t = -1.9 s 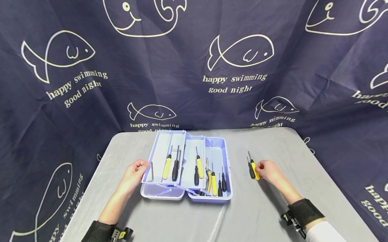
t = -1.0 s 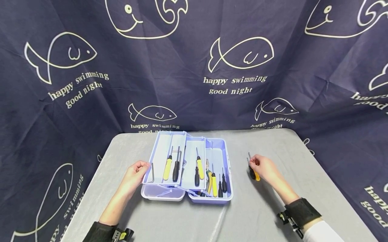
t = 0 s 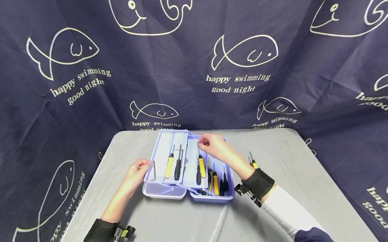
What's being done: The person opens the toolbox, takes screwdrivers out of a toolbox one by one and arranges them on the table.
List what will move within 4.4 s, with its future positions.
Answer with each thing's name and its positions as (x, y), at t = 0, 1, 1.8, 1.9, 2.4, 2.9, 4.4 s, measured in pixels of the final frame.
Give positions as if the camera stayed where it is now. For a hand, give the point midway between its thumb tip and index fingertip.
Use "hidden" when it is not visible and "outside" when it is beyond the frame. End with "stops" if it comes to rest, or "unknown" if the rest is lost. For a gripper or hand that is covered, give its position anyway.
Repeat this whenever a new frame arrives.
yellow-handled screwdriver: (170, 165) (169, 167) (173, 166) (174, 166) (177, 161) (197, 164) (262, 166)
right hand: (196, 146) (166, 163) (166, 163) (167, 163) (171, 160) (190, 159) (260, 166)

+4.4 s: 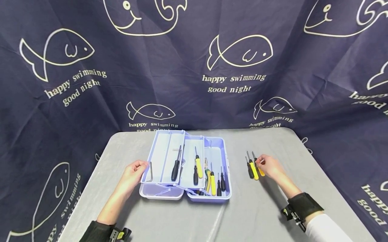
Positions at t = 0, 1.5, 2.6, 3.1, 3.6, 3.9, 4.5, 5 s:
long black-handled screwdriver: (176, 165) (176, 165) (176, 165) (176, 165) (167, 165) (168, 167) (171, 165) (173, 155)
right hand: (257, 165) (258, 169) (221, 149) (189, 150) (169, 167) (168, 171) (166, 172) (168, 162)

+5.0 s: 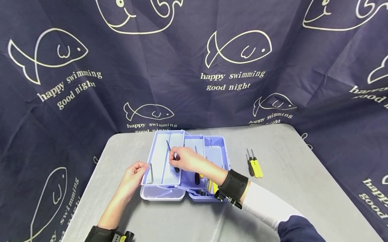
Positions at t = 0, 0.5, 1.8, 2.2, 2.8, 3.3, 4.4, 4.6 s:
long black-handled screwdriver: (174, 159) (182, 154) (257, 154) (263, 161) (261, 165) (261, 164) hidden hidden
right hand: (168, 163) (179, 157) (256, 157) (263, 163) (261, 165) (262, 166) (248, 156) (238, 152)

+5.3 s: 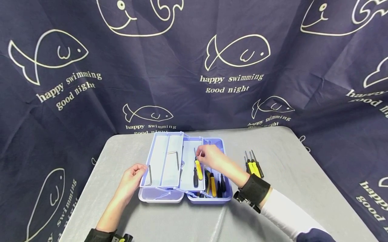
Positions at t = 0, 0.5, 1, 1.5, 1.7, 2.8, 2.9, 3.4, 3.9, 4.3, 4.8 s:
yellow-handled screwdriver: (198, 166) (198, 167) (197, 168) (197, 166) (198, 164) (257, 160) (260, 161) (264, 166) stops
right hand: (196, 159) (192, 165) (190, 167) (191, 164) (193, 160) (255, 155) (259, 156) (263, 162) (262, 165) (262, 166) (244, 159)

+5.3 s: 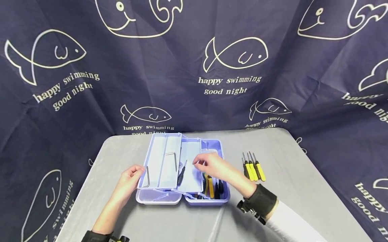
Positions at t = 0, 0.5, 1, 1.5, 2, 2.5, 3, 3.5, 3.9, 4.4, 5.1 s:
short black-handled screwdriver: (182, 174) (180, 178) (182, 179) (187, 172) (212, 156) (254, 151) (264, 160) (263, 167) (264, 170) stops
right hand: (192, 166) (177, 178) (178, 178) (181, 172) (209, 156) (253, 151) (263, 160) (263, 169) (263, 171) stops

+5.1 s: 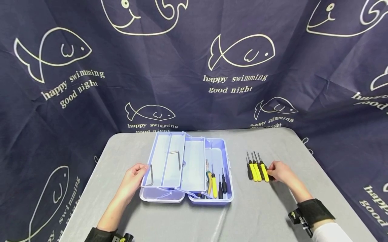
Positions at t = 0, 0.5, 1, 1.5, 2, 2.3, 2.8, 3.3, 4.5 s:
yellow-handled screwdriver: (214, 186) (214, 186) (214, 186) (214, 186) (214, 186) (213, 184) (216, 179) (214, 178) (218, 168)
right hand: (270, 173) (268, 168) (239, 157) (212, 161) (211, 170) (212, 173) (211, 164) (213, 167) (215, 163)

